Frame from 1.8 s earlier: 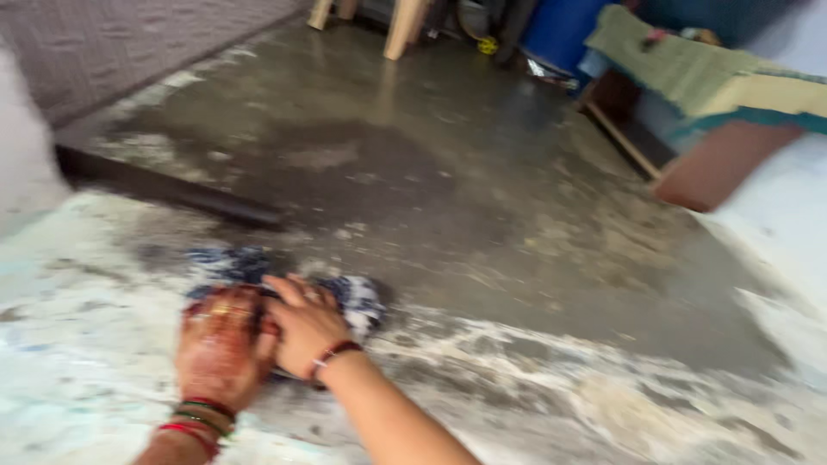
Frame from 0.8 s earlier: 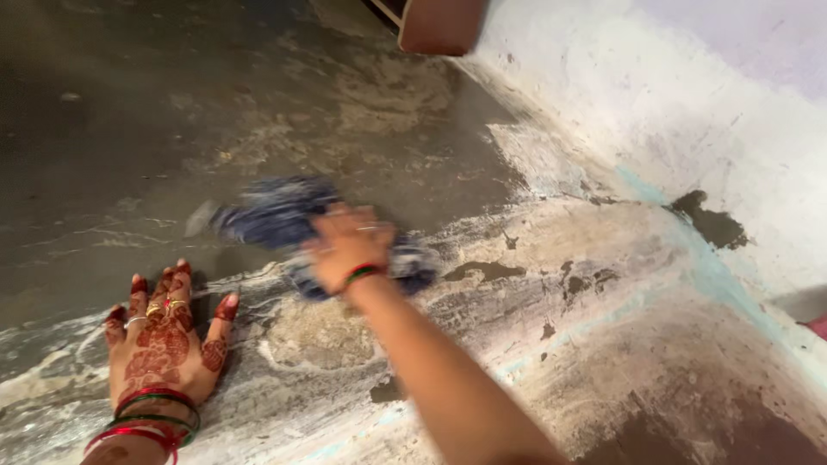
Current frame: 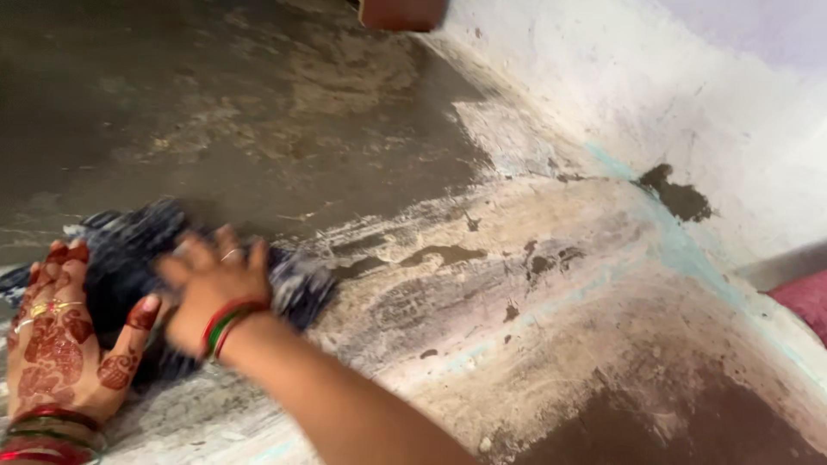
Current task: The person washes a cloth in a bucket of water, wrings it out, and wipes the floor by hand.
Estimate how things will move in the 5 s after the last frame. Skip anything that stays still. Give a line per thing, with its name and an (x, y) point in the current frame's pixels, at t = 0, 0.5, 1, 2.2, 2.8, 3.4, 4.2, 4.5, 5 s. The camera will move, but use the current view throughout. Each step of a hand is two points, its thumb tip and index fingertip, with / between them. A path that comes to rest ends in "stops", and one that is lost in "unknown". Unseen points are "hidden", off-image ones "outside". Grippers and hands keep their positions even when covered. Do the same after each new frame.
blue and white patterned cloth: (174, 284) (412, 237) (395, 183) (211, 255) (432, 176) (466, 168) (472, 171) (434, 156) (505, 148)
left hand: (144, 304)/(71, 254) (209, 291)/(179, 253) (213, 290)/(174, 246) (225, 269)/(175, 241) (391, 219)/(360, 191) (469, 180)/(443, 162) (465, 159)/(420, 138) (470, 167)/(421, 139) (468, 193)/(431, 162)
right hand: (167, 304)/(166, 261) (374, 235)/(390, 212) (376, 176)/(391, 158) (204, 301)/(183, 252) (428, 182)/(430, 170) (453, 186)/(444, 156) (484, 187)/(465, 179) (427, 157)/(414, 137) (502, 144)/(504, 133)

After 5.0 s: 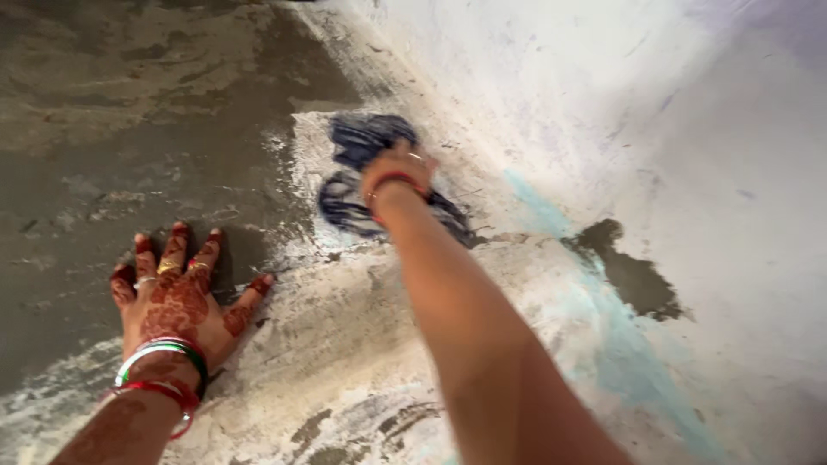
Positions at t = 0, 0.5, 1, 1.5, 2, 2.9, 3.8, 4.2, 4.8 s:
blue and white patterned cloth: (382, 178) (519, 277) outside (576, 340) (536, 332) outside outside outside outside
left hand: (268, 279)/(213, 224) (247, 314)/(229, 255) (191, 380)/(118, 336) (399, 413)/(352, 336) (455, 449)/(438, 353) outside/(228, 427) outside outside unknown
right hand: (373, 176)/(385, 155) (512, 276)/(539, 259) outside (538, 317)/(580, 306) (517, 325)/(556, 288) outside outside outside outside

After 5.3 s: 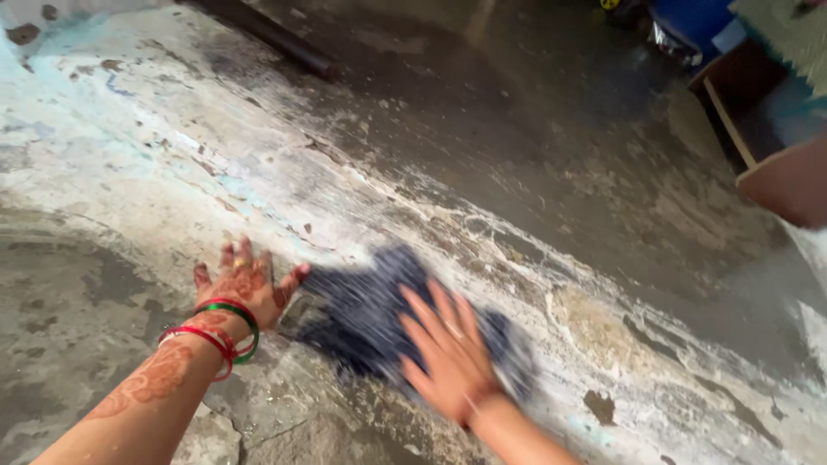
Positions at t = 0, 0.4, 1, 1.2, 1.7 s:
blue and white patterned cloth: (403, 325) (309, 303) (291, 301) (372, 379) outside
left hand: (303, 271)/(264, 236) (283, 244)/(251, 239) (250, 266)/(216, 225) (283, 361)/(255, 309) (245, 309)/(201, 265)
right hand: (406, 362)/(408, 317) (264, 314)/(282, 273) (290, 316)/(302, 279) (360, 418)/(389, 383) outside

